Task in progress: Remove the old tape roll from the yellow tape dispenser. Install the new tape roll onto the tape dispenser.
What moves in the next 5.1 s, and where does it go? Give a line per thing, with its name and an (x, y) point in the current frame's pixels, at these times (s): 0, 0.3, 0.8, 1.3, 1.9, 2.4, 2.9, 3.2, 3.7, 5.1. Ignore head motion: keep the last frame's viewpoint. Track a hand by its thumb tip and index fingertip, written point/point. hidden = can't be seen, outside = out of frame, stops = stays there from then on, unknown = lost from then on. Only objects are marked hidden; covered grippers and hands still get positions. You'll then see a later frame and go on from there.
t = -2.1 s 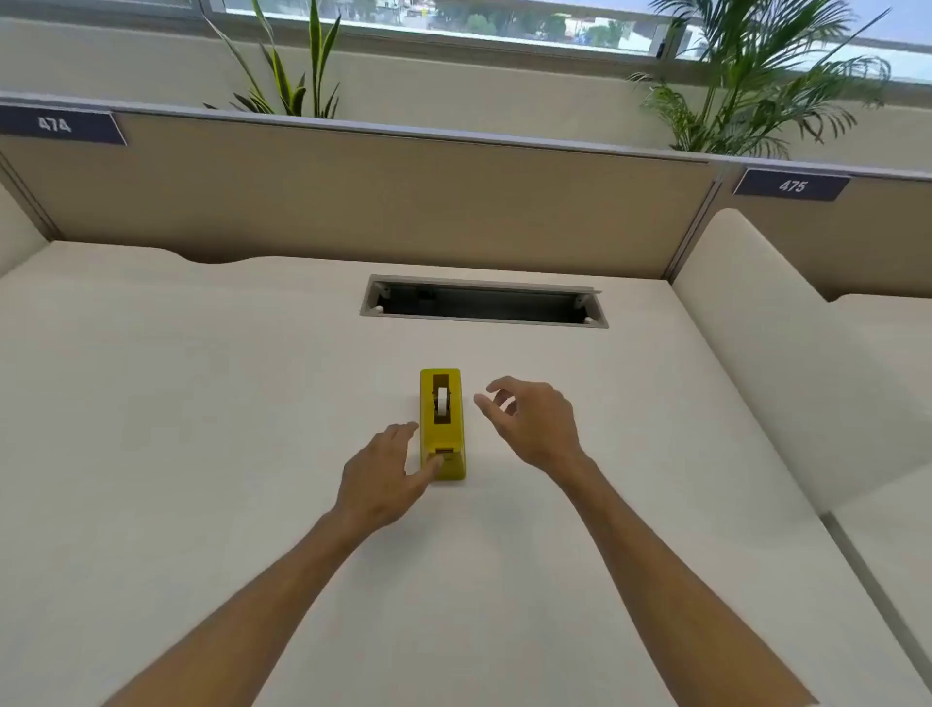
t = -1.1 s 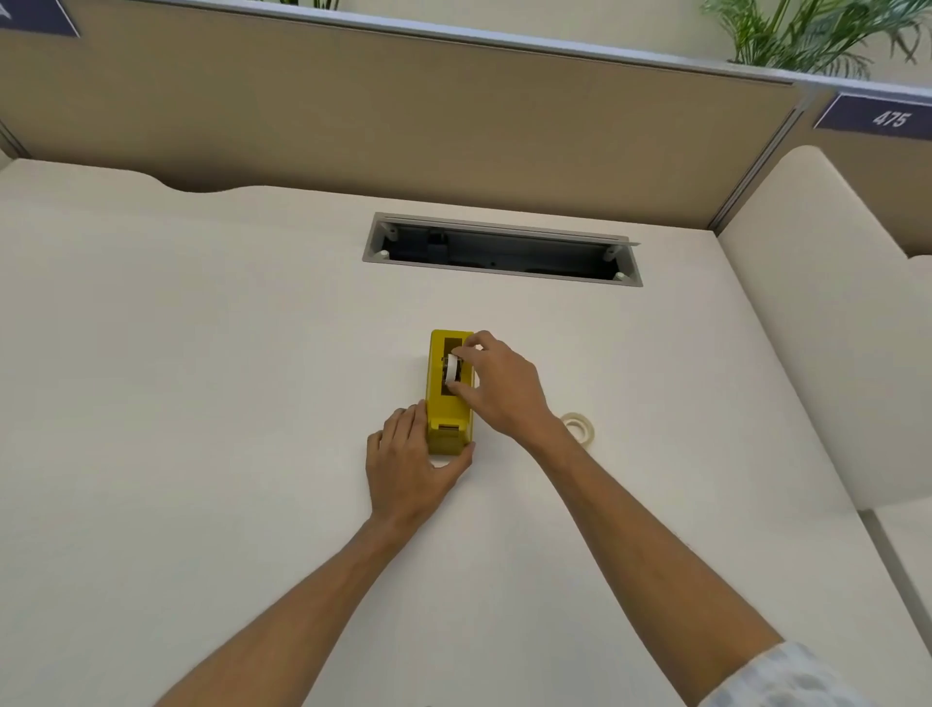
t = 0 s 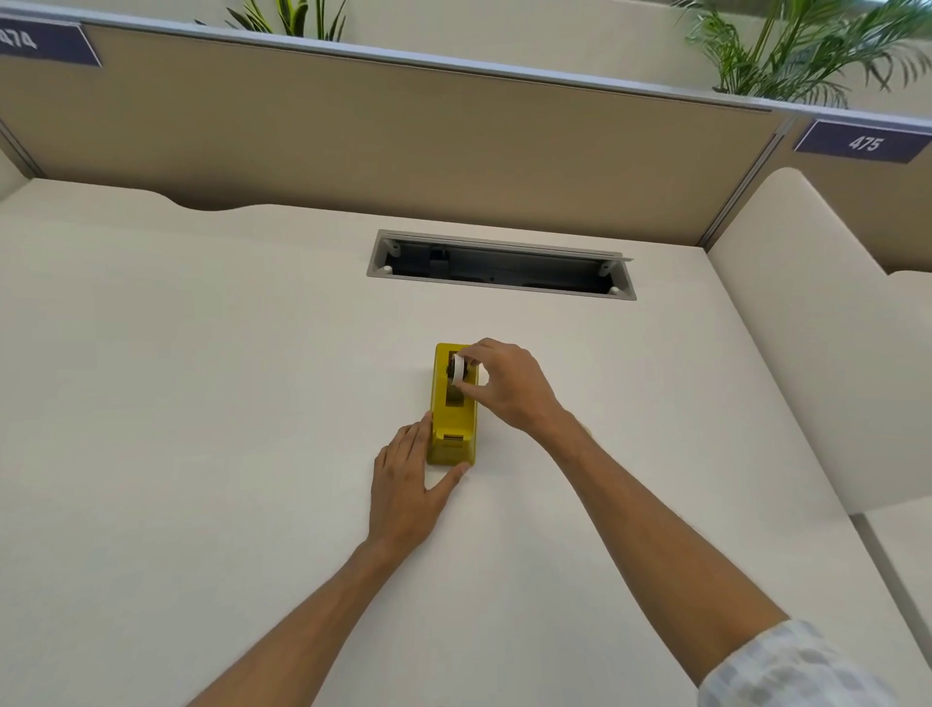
old white tape roll: (459, 369) (468, 378) (480, 436) (484, 458) (525, 438) (525, 444) (525, 444) (525, 444) (525, 444) hidden
new clear tape roll: (580, 436) (580, 436) (580, 436) (580, 436) (580, 436) (580, 436) (580, 436) (580, 436) (572, 438) (508, 466)
black tape spindle: (451, 369) (460, 377) (468, 433) (471, 446) (458, 423) (462, 434) (475, 449) (479, 452) (473, 460) (492, 470)
left hand: (465, 463)/(429, 414) (436, 454)/(420, 412) (462, 450)/(466, 419) (468, 457)/(470, 431) (448, 437)/(454, 405) (456, 447)/(461, 417) (472, 464)/(473, 418) (463, 450)/(471, 429) (464, 469)/(469, 445) (480, 478)/(485, 450)
right hand: (454, 380)/(459, 353) (465, 394)/(467, 363) (475, 456)/(475, 415) (483, 473)/(478, 430) (518, 445)/(517, 415) (512, 436)/(515, 408) (486, 451)/(478, 437) (486, 468)/(484, 438) (565, 455)/(581, 418) (507, 497)/(512, 449)

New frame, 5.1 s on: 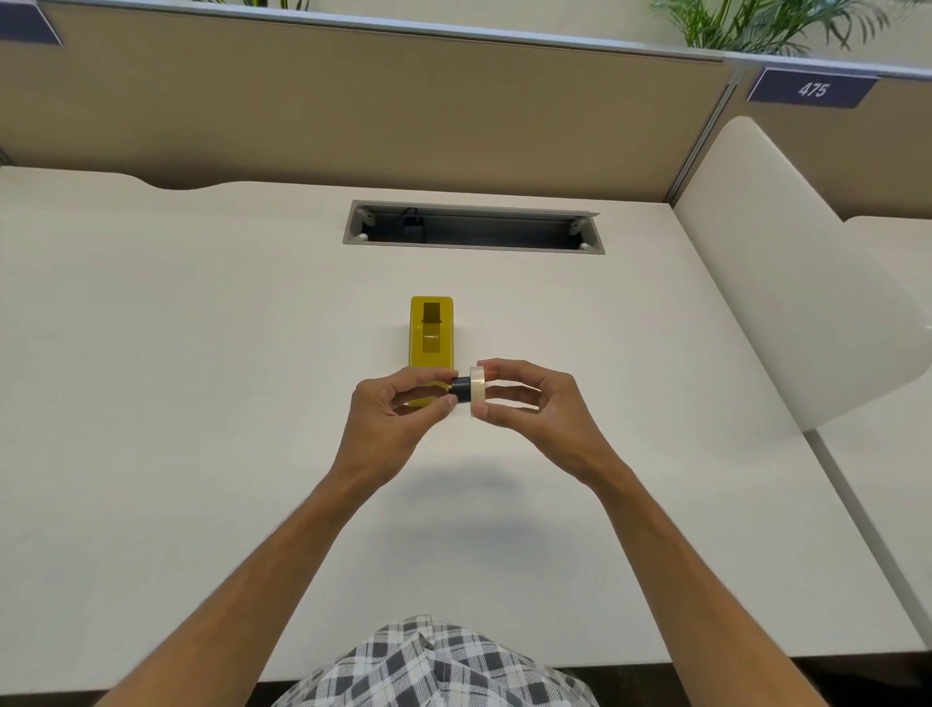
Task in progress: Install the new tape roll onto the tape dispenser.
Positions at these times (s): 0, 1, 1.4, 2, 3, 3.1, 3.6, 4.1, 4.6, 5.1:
new clear tape roll: (478, 389) (474, 374) (472, 376) (465, 377) (434, 315) (435, 315) (428, 307) stops
black tape spindle: (462, 389) (464, 374) (462, 376) (455, 381) (432, 323) stops
left hand: (451, 397)/(454, 372) (473, 398)/(460, 357) (478, 403)/(466, 346) (460, 404)/(461, 346) (428, 363)/(419, 303) (410, 365)/(408, 313) (379, 386)/(361, 353) stops
right hand: (475, 408)/(479, 369) (464, 374)/(483, 378) (464, 376)/(480, 379) (444, 379)/(461, 378) (431, 320)/(443, 332) (432, 317)/(444, 329) (426, 314)/(438, 325) (428, 316)/(439, 327) (427, 317)/(441, 325) (416, 321)/(431, 299)

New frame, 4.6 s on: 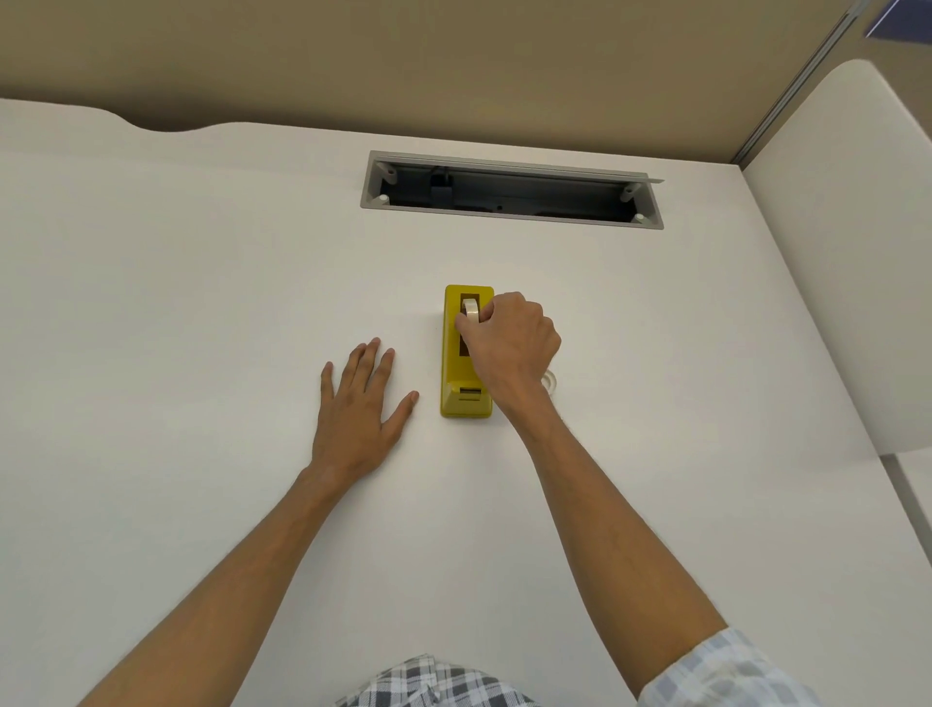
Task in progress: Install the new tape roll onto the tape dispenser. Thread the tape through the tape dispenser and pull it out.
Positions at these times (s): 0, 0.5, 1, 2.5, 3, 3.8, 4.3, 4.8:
black tape spindle: (465, 312) (464, 316) (465, 321) (477, 327) (466, 329) stops
left hand: (407, 392)/(385, 349) (408, 393)/(386, 350) (408, 392)/(386, 350) (489, 412)/(434, 357) (480, 420)/(436, 357) (474, 331)/(457, 290) (476, 337)/(470, 304) (474, 340)/(474, 305)
right hand: (466, 314)/(482, 324) (454, 320)/(471, 293) (463, 327)/(471, 304) (467, 343)/(465, 304) (469, 345)/(471, 307) (497, 355)/(481, 335) (494, 343)/(483, 315) (480, 339)/(477, 310)

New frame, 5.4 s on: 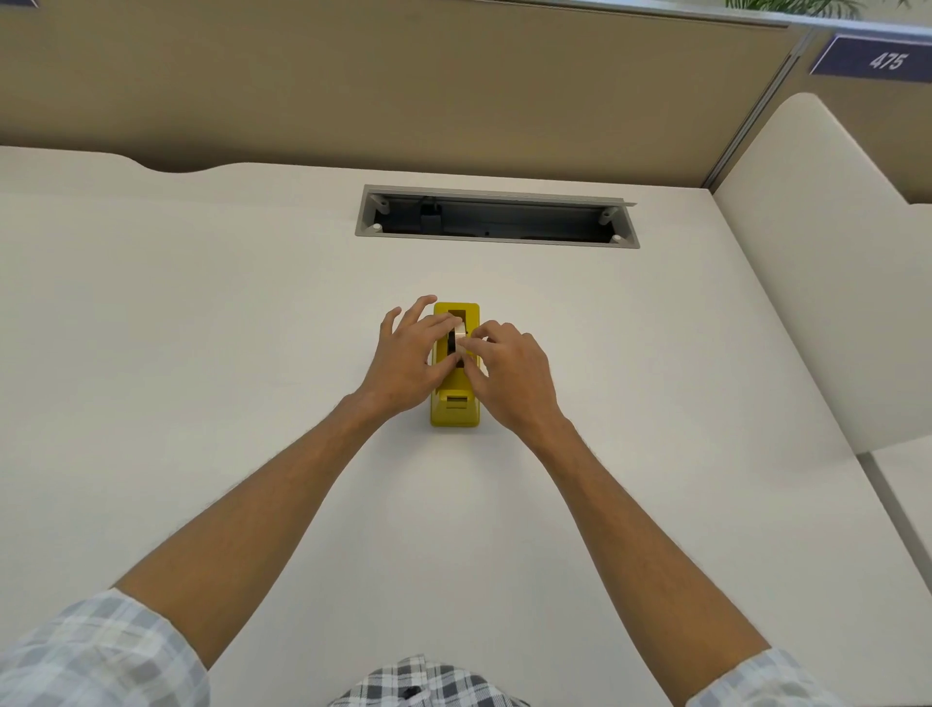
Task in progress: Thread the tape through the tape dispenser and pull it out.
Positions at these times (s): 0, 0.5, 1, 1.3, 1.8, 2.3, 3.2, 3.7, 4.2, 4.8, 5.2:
left hand: (461, 347)/(459, 316) (460, 347)/(458, 317) (460, 349)/(458, 318) (445, 354)/(457, 316) (448, 355)/(457, 312) (448, 356)/(448, 317) (450, 356)/(446, 315) (446, 350)/(437, 343) (461, 359)/(446, 361) (461, 356)/(464, 373) (440, 368)/(457, 373)
right hand: (469, 349)/(465, 342) (468, 345)/(468, 344) (472, 341)/(471, 345) (473, 343)/(472, 346) (467, 355)/(468, 360) (468, 365)/(471, 371) (466, 405)/(466, 408) stops

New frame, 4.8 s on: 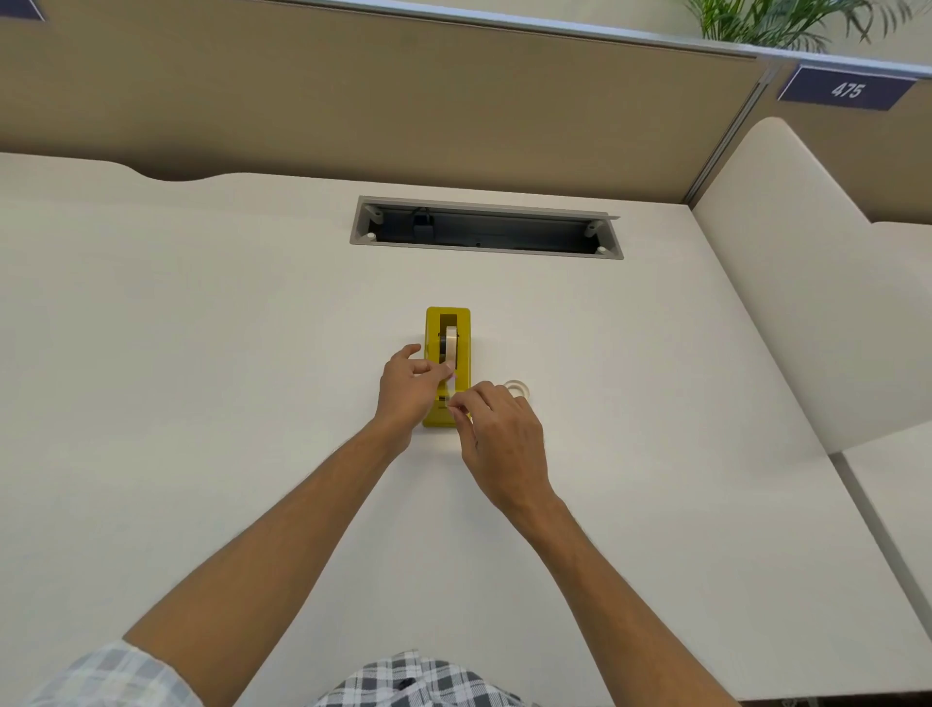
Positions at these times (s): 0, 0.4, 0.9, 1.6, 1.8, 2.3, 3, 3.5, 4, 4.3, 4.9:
left hand: (453, 357)/(456, 373) (433, 369)/(449, 374) (429, 381)/(447, 386) (449, 358)/(441, 315) (455, 351)/(451, 322) (454, 354)/(454, 328) (458, 358)/(454, 326) (456, 346)/(454, 327) (455, 358)/(455, 329) (458, 350)/(457, 337) (457, 355)/(453, 312)
right hand: (458, 405)/(458, 407) (457, 409)/(457, 407) (453, 423)/(453, 419) (466, 369)/(467, 372) (473, 348)/(471, 348) (465, 298)/(465, 296) (461, 293)/(463, 294) (459, 296)/(461, 297) (457, 307)/(459, 305) (454, 311)/(458, 311) (452, 315)/(457, 316)

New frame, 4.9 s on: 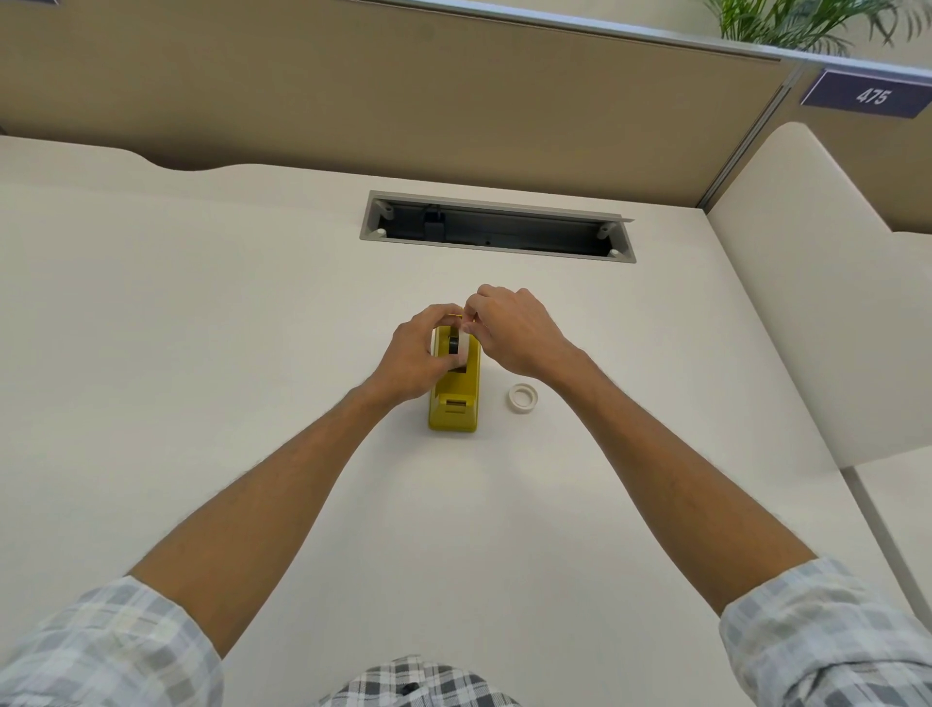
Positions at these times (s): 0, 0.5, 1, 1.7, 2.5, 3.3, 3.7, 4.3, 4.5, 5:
right hand: (463, 317)/(468, 317) (462, 325)/(466, 322) (465, 325)/(468, 328) (465, 333)/(466, 334) (469, 350)/(460, 334) (475, 356)/(471, 331) (468, 354)/(462, 336) (470, 355)/(469, 335) (469, 351)/(466, 332) (472, 353)/(469, 340)

